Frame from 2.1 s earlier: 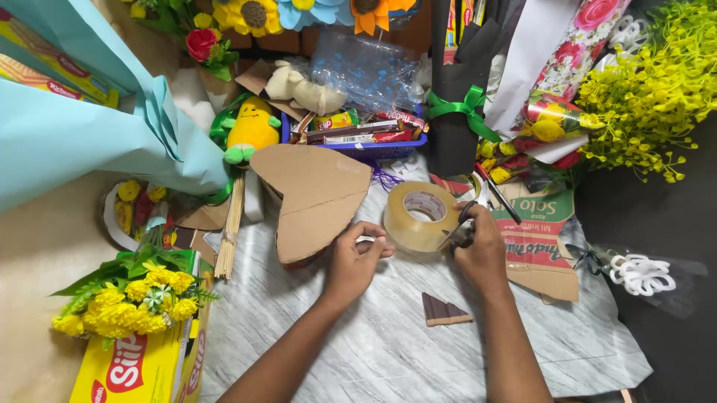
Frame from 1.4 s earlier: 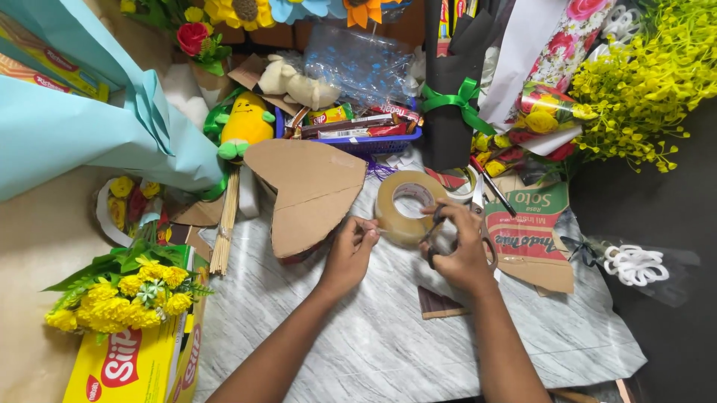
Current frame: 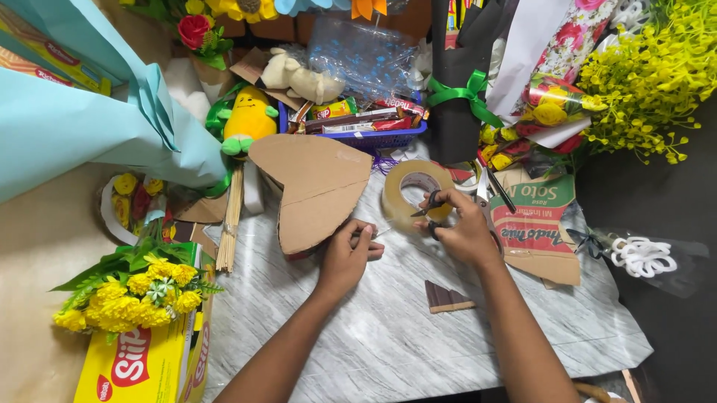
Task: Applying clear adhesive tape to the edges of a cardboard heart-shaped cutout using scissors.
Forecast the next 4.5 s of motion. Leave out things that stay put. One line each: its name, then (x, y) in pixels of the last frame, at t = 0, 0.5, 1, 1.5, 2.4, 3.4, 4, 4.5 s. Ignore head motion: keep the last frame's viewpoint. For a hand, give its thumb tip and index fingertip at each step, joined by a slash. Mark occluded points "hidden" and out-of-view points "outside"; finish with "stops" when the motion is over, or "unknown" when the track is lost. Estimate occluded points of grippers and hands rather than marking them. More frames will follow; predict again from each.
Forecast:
small black-handled scissors: (428, 214) (414, 210) (398, 219) (395, 222) hidden (410, 209) (427, 208) (428, 200)
left hand: (367, 230)/(376, 232) (367, 231)/(370, 224) (365, 232)/(369, 230) (367, 232)/(370, 230) (367, 236)/(371, 237) (376, 247)/(379, 249) (378, 235)/(380, 259) (378, 233)/(379, 259)
right hand: (417, 226)/(429, 207) (439, 228)/(428, 190) (419, 202)/(409, 193) (418, 199)/(411, 203) (401, 201)/(400, 209) (420, 242)/(411, 201) (443, 190)/(437, 185) (395, 246)/(394, 240)

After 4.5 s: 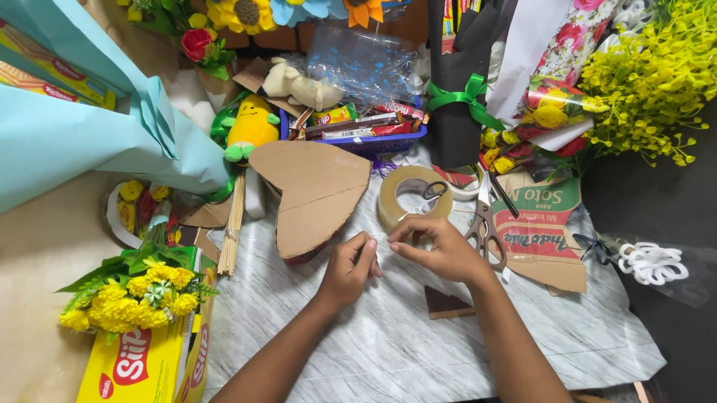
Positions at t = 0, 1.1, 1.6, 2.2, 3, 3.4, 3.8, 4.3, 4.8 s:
left hand: (374, 237)/(375, 264) (380, 239)/(379, 251) (371, 238)/(381, 250) (379, 244)/(380, 247) (390, 254)/(389, 259) (380, 244)/(386, 240) (380, 242)/(383, 245) (373, 236)/(376, 240) (376, 258)/(371, 227)
right hand: (389, 250)/(389, 244) (389, 235)/(390, 239) (403, 233)/(403, 236) (395, 251)/(398, 245) (390, 243)/(389, 236) (399, 231)/(399, 228) (383, 244)/(384, 237) (383, 256)/(385, 236) (396, 242)/(398, 224)

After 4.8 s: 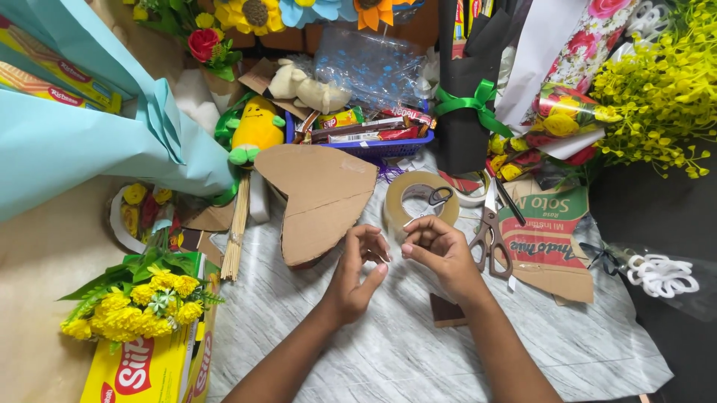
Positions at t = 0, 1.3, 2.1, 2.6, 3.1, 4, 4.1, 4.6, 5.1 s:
small black-handled scissors: (431, 212) (431, 212) (431, 212) (431, 212) (431, 212) (429, 213) (430, 213) (439, 199) (442, 204)
cut strip of clear tape: (393, 250) (390, 253) (387, 255) (388, 259) (403, 238) hidden hidden hidden (403, 227)
left hand: (384, 265)/(378, 233) (386, 251)/(384, 227) (394, 262)/(388, 247) (390, 263)/(385, 247) (336, 223)/(310, 195) (342, 242)/(307, 196) (341, 242)/(308, 197) (340, 248)/(310, 196) (329, 267)/(321, 205)
right hand: (403, 248)/(405, 230) (395, 266)/(397, 239) (399, 260)/(384, 276) (397, 267)/(393, 266) (415, 239)/(411, 228) (414, 241)/(422, 196) (414, 239)/(422, 195) (421, 233)/(428, 189) (409, 229)/(417, 205)

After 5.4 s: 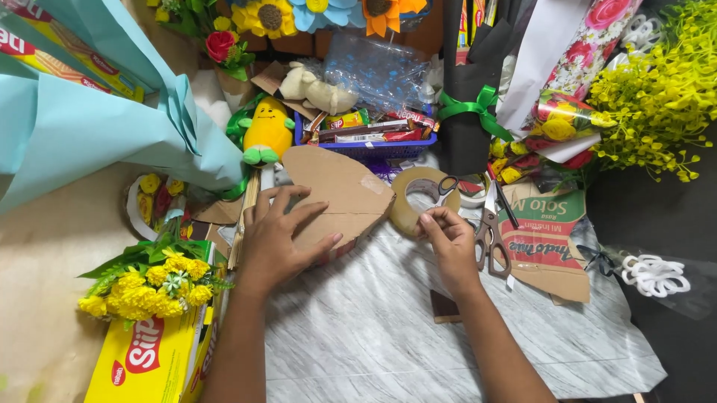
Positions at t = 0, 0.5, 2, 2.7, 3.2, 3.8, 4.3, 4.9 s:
cut strip of clear tape: (416, 222) (405, 224) (370, 210) (370, 216) (372, 216) (373, 215) (374, 216) (362, 200)
left hand: (339, 239)/(325, 209) (374, 231)/(369, 191) (370, 231)/(363, 204) (368, 233)/(365, 219) (368, 230)/(368, 210) (369, 230)/(367, 209) (365, 241)/(369, 208) (347, 216)/(348, 189)
right hand: (424, 216)/(420, 217) (414, 217)/(412, 224) (377, 208)/(381, 217) (373, 209)/(379, 220) (375, 206)/(379, 219) (380, 216)/(377, 220) (377, 224)/(377, 223) (368, 243)/(365, 221)

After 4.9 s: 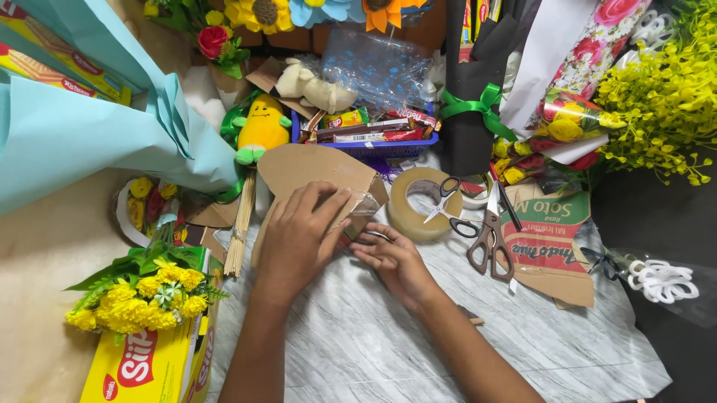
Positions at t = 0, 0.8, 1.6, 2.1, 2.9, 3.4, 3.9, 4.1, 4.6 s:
heart-shaped cardboard box: (317, 205) (337, 208) (335, 204) stops
left hand: (347, 223)/(348, 194) (348, 219)/(353, 190) (345, 213)/(359, 195) (350, 220)/(361, 199) (358, 204)/(355, 203) (361, 205)/(357, 204) (363, 208)/(357, 206) (354, 207)/(356, 203) (360, 214)/(358, 204)
right hand: (369, 249)/(365, 225) (374, 215)/(362, 199) (375, 221)/(364, 194) (376, 225)/(368, 193) (370, 225)/(358, 197) stops

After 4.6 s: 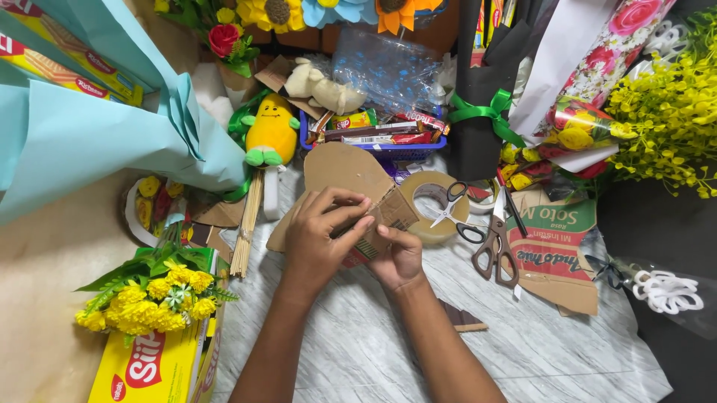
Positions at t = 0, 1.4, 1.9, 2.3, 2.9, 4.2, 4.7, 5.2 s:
left hand: (372, 218)/(369, 207) (364, 223)/(376, 204) (363, 218)/(374, 205) (376, 216)/(369, 208) (382, 215)/(366, 208) (370, 221)/(379, 206) (362, 224)/(381, 202) (370, 223)/(384, 206)
right hand: (379, 228)/(368, 198) (379, 225)/(379, 192) (377, 224)/(376, 192) (379, 225)/(374, 194) (380, 232)/(369, 201) (378, 218)/(378, 194) (378, 216)/(378, 194) (382, 220)/(383, 192)

